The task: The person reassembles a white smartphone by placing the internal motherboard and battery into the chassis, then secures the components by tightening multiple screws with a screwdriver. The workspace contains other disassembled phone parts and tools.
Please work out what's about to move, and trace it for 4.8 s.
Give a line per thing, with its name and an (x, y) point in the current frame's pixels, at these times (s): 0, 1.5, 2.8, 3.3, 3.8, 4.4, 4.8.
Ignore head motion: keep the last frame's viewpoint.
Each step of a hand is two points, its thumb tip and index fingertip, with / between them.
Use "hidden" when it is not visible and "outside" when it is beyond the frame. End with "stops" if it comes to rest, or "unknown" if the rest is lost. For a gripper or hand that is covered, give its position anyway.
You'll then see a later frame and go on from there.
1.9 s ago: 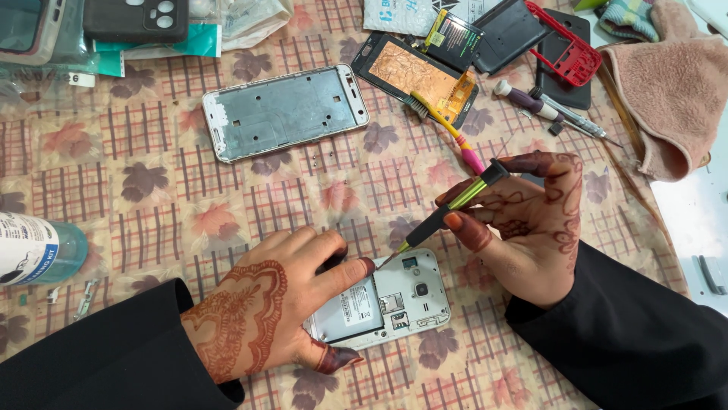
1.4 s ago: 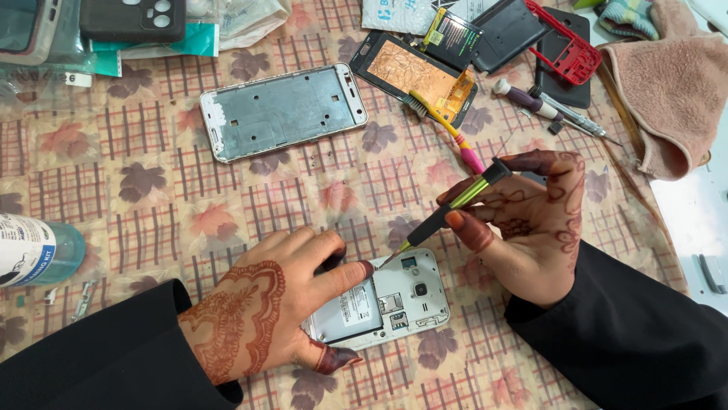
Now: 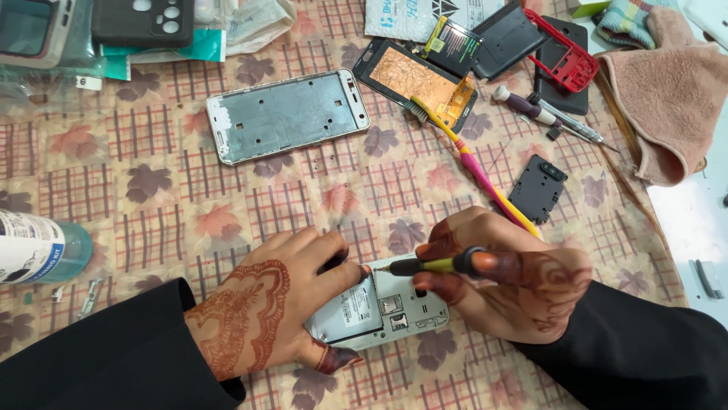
green and black screwdriver: (430, 265) (379, 260) (383, 276) (402, 284) (410, 267) (403, 266) (396, 285)
left hand: (326, 375)/(357, 273) (332, 372)/(349, 276) (337, 375)/(347, 268) (337, 378)/(346, 266) (342, 374)/(336, 224) (334, 373)/(331, 230) (330, 375)/(331, 237)
right hand: (430, 278)/(471, 236) (400, 280)/(383, 270) (386, 279)/(376, 265) (397, 281)/(397, 270) (419, 266)/(418, 247) (409, 286)/(420, 263) (401, 298)/(403, 269)

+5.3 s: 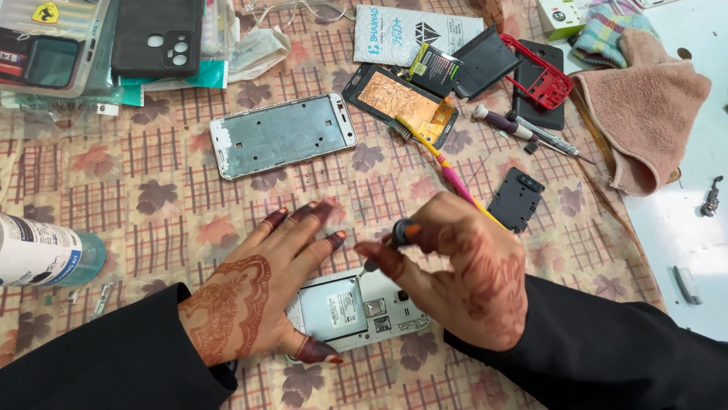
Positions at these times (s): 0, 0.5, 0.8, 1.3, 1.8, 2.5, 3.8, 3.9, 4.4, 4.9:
green and black screwdriver: (390, 243) (375, 206) (406, 165) (406, 168) (408, 162) (414, 167) (403, 205) (403, 205) (403, 206) (434, 151)
white smartphone with open back: (358, 307) (358, 308) (361, 306) (362, 307) (361, 307) (343, 284) (340, 280) stops
left hand: (327, 365)/(325, 239) (330, 366)/(328, 242) (337, 364)/(328, 247) (336, 365)/(327, 254) (327, 375)/(354, 301) (333, 337)/(347, 266) (332, 334)/(348, 264) (331, 338)/(355, 273) (342, 358)/(384, 319) (343, 361)/(380, 318)
right hand: (371, 249)/(405, 220) (372, 241)/(402, 153) (397, 168)/(436, 141) (393, 170)/(448, 139) (398, 165)/(407, 159) (406, 178)/(413, 159) (403, 225)/(411, 137) (402, 224)/(410, 134) (401, 223)/(397, 140) (437, 162)/(486, 95)

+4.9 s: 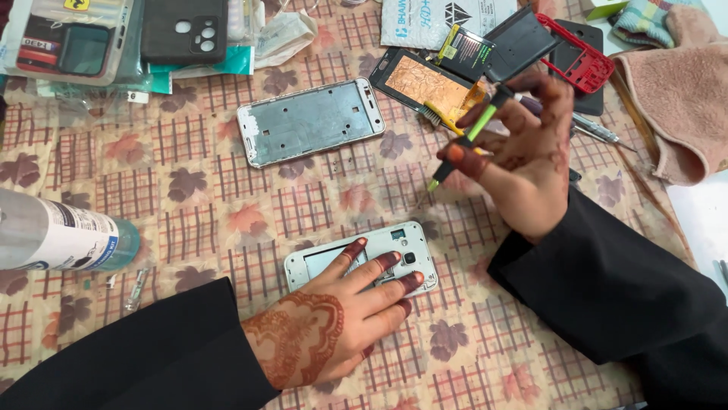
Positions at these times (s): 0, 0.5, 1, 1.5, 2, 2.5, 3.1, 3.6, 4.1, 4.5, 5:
green and black screwdriver: (462, 146) (473, 222) (472, 220) (478, 254) (483, 277) (486, 276) (480, 284) (463, 288) (473, 278) (475, 294) (472, 286)
left hand: (363, 355)/(401, 314) (359, 354)/(397, 316) (356, 351)/(396, 316) (366, 333)/(400, 304) (373, 318)/(391, 251) (372, 319)/(391, 251) stops
right hand: (464, 157)/(520, 88) (476, 237)/(518, 177) (474, 237)/(515, 179) (483, 271)/(519, 230) (493, 285)/(482, 280) (487, 290)/(488, 273) (484, 302)/(485, 284) (456, 319)/(500, 293) (468, 288)/(469, 268) (455, 311)/(457, 283) (450, 308)/(477, 288)

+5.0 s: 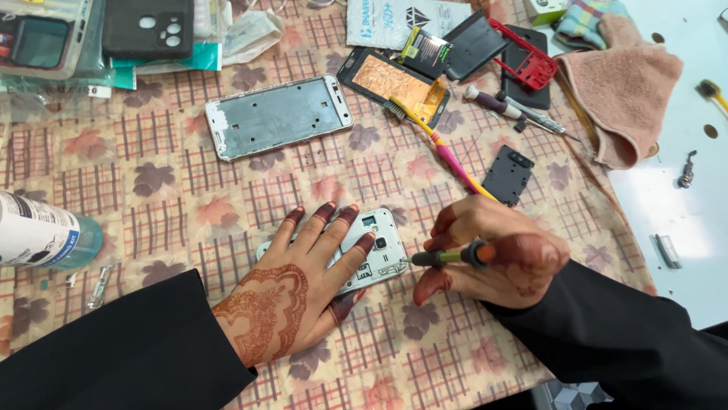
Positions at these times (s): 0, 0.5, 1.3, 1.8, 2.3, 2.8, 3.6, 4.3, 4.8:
green and black screwdriver: (448, 257) (450, 201) (446, 188) (452, 187) (429, 206) (434, 207) (429, 211) (444, 193) (446, 194)
left hand: (349, 303)/(369, 235) (352, 306)/(363, 232) (275, 183)/(313, 152) (290, 172)/(321, 162) (292, 173)/(315, 152) (290, 195)/(321, 159) (308, 198)/(320, 156) (360, 240)/(368, 170) (359, 277)/(361, 236)
right hand: (428, 281)/(453, 257) (435, 220)/(497, 154) (434, 210)/(478, 175) (438, 208)/(481, 174) (424, 219)/(450, 199) (433, 218)/(446, 200) (430, 227)/(434, 208) (437, 214)/(472, 181) (434, 209)/(498, 190)

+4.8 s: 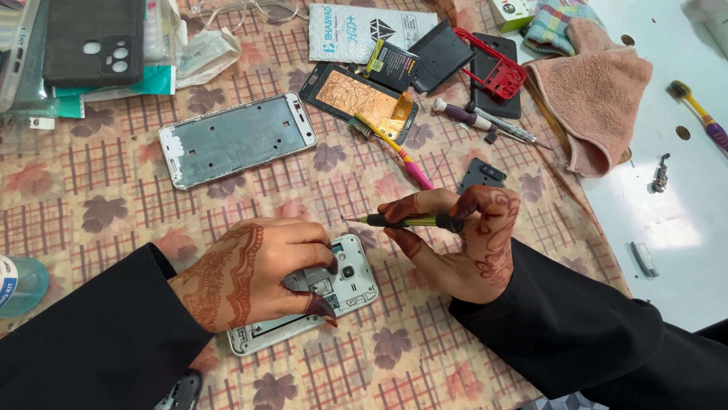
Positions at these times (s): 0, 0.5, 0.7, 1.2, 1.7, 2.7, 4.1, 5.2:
green and black screwdriver: (407, 220) (418, 218) (411, 214) (398, 227) (403, 217) (404, 218) (421, 213) (413, 244)
white smartphone with open back: (299, 294) (299, 294) (296, 297) (365, 271) (365, 270) (367, 269) (366, 265) (363, 265)
left hand: (323, 310)/(324, 265) (251, 348)/(212, 296) (228, 348)/(203, 297) (303, 322)/(292, 288) (309, 310)/(272, 302) (325, 321)/(270, 303) (333, 334)/(357, 283) (329, 346)/(364, 292)
right hand: (397, 235)/(457, 215) (406, 233)/(483, 183) (407, 231)/(473, 173) (401, 235)/(424, 158) (411, 216)/(423, 150) (411, 216)/(419, 152) (427, 222)/(458, 151) (415, 261)/(440, 209)

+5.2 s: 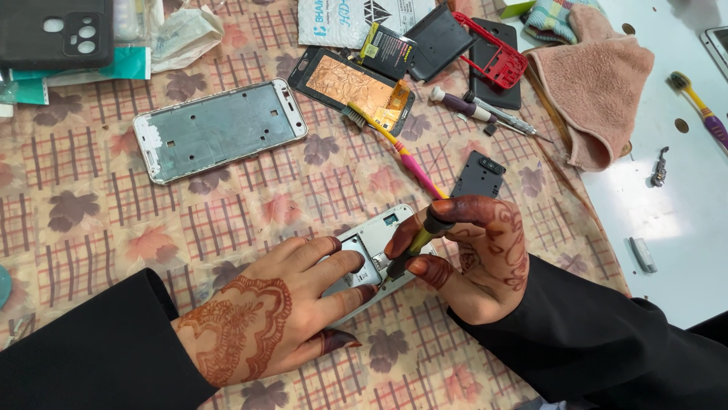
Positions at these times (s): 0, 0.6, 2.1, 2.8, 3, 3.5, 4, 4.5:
green and black screwdriver: (414, 247) (412, 251) (411, 278) (407, 298) (394, 287) (412, 303) (409, 294) (412, 306)
left hand: (322, 350)/(360, 295) (324, 351)/(361, 298) (325, 347)/(363, 293) (320, 347)/(363, 298) (324, 342)/(360, 299) (318, 285)/(318, 248) (265, 210)/(263, 188) (261, 229)/(278, 207)
right hand: (415, 264)/(444, 211) (413, 268)/(438, 214) (418, 271)/(426, 249) (376, 322)/(422, 304) (400, 311)/(406, 284) (417, 293)/(405, 303) (387, 323)/(419, 297) (387, 343)/(421, 315)

